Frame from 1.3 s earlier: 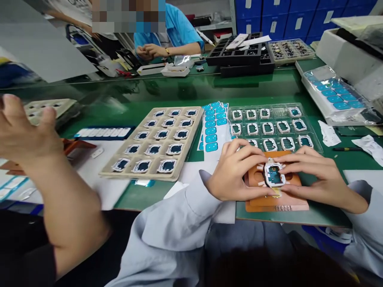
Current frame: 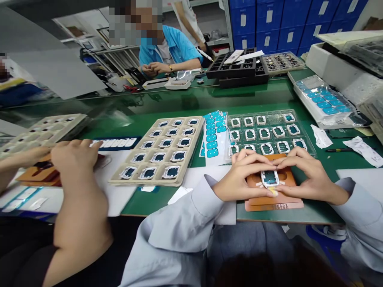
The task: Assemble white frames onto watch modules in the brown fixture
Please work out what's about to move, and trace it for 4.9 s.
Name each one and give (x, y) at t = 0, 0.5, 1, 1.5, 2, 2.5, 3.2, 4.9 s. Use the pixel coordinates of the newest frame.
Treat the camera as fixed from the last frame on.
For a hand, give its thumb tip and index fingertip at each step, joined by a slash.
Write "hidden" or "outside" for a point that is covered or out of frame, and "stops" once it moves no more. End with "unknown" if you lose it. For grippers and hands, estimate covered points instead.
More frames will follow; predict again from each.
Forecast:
white watch frame: (270, 178) (279, 179) (293, 168) (286, 178) (279, 183) (285, 180) (304, 158) hidden
left hand: (274, 198)/(276, 170) (275, 195)/(270, 180) (267, 182)/(274, 170) (219, 157)/(211, 149) (220, 158)/(212, 151) (216, 155)/(214, 146) (264, 176)/(276, 174) (270, 201)/(273, 183)
right hand: (277, 182)/(277, 171) (275, 194)/(272, 168) (298, 179)/(281, 157) (306, 176)/(283, 159) (297, 179)/(280, 163) (297, 179)/(281, 160) (307, 166)/(289, 147) unknown

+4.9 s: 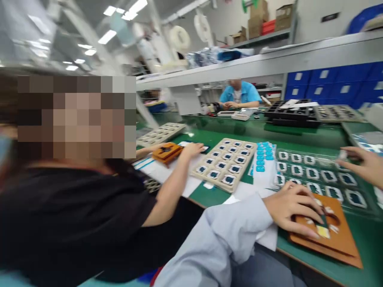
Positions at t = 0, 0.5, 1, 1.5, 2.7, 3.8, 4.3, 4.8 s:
white watch frame: (329, 175) (329, 175) (330, 176) (344, 176) (335, 200) (334, 200) (325, 206) (322, 206)
left hand: (317, 241)/(320, 224) (318, 236)/(320, 223) (318, 236)/(322, 222) (319, 235)/(322, 222) (317, 247)/(323, 222) (316, 253)/(319, 224) (323, 234)/(315, 199) (320, 228)/(314, 202)

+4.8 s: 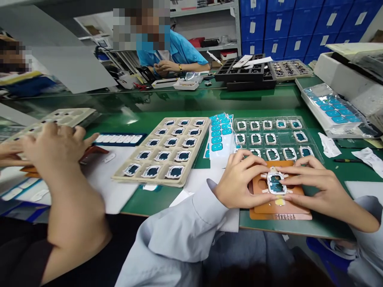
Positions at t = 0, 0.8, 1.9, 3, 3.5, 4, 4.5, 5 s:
white watch frame: (276, 183) (278, 190) (285, 137) hidden hidden (285, 138) stops
teal film piece: hidden hidden hidden hidden hidden hidden (266, 181) (268, 189)
left hand: (278, 200)/(272, 173) (280, 213)/(284, 170) (228, 150)/(217, 139) (229, 151)/(220, 139) (235, 139)/(232, 126) (278, 195)/(283, 178) (271, 186)/(275, 172) (273, 193)/(274, 182)
right hand: (285, 192)/(281, 185) (281, 202)/(282, 181) (288, 140)/(281, 136) unknown

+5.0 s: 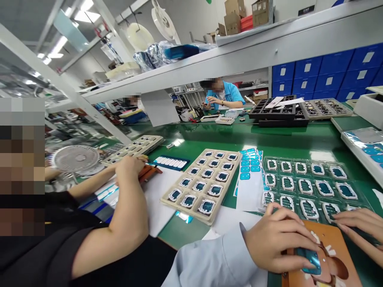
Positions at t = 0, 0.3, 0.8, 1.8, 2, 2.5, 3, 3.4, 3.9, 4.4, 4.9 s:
white watch frame: (332, 212) (332, 212) (332, 212) (332, 212) (333, 213) (346, 220) (344, 243) (348, 249) (339, 241) (332, 240) (323, 259)
teal film piece: (309, 260) (313, 265) (316, 272) (313, 260) (314, 260) (320, 260) (322, 260) (322, 261) (323, 262) (323, 263) (320, 260)
left hand: (316, 271)/(316, 251) (313, 265)/(312, 263) (317, 277)/(323, 263) (306, 256)/(320, 266) (303, 254)/(323, 262) (304, 255)/(319, 265) (307, 265)/(325, 274) (308, 269)/(327, 276) (303, 258)/(317, 262) (298, 248)/(315, 250) outside/(317, 236)
right hand: (346, 234)/(334, 224) (344, 224)/(334, 220) (350, 214)/(345, 214) (342, 222)/(334, 216) (341, 228)/(327, 216) (347, 226)/(336, 214) (357, 256)/(338, 238) (350, 269)/(344, 243) (347, 256)/(343, 241) (338, 258)/(337, 245) (330, 280)/(328, 262)

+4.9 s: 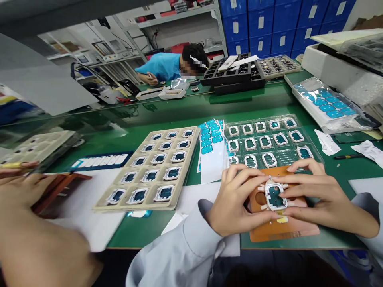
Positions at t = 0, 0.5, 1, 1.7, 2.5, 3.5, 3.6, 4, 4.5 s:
white watch frame: (276, 196) (275, 196) (293, 177) (303, 149) (291, 156) (289, 158) stops
white sheet of blue stickers: (212, 150) (212, 150) (212, 150) (212, 142) (252, 153) (246, 154) (251, 151) (244, 136) (243, 138)
teal film piece: (275, 197) (275, 196) (292, 177) (304, 148) hidden hidden hidden hidden hidden
teal film piece: hidden hidden hidden hidden hidden hidden (284, 157) (306, 164) (273, 186)
left hand: (283, 221)/(272, 180) (278, 219)/(270, 187) (242, 157)/(240, 146) (218, 156)/(212, 145) (235, 158)/(245, 154) (242, 162)/(255, 160) (241, 162)/(256, 161) (235, 152)/(240, 142) (233, 150)/(231, 141)
right hand: (283, 209)/(281, 196) (281, 208)/(282, 201) (301, 186)/(296, 171) (313, 144)/(299, 156) (289, 160)/(286, 148) (292, 166)/(278, 161) (300, 162)/(287, 157) (310, 165)/(316, 161) (280, 182)/(276, 176)

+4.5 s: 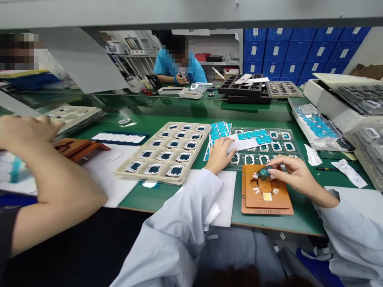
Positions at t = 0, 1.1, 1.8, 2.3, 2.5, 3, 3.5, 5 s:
white watch frame: (264, 159) (264, 159) (271, 161) (271, 178) (272, 176) (271, 180) (265, 184) (282, 162)
teal film piece: (264, 173) (264, 190) (264, 193) (262, 190) (262, 188) (262, 188) (264, 187) (282, 162)
left hand: (237, 149)/(236, 142) (252, 216)/(272, 190) (255, 224)/(267, 198) (259, 212)/(259, 192) (260, 205)/(258, 191) (258, 199)/(256, 188) (262, 206)/(262, 176) (241, 150)/(237, 139)
right hand: (270, 170)/(268, 167) (293, 157)/(286, 159) (275, 165)/(279, 164) (278, 190)/(278, 189) (281, 187)/(278, 179) (274, 192)/(271, 179) (273, 192)/(267, 181) (287, 165)/(278, 155)

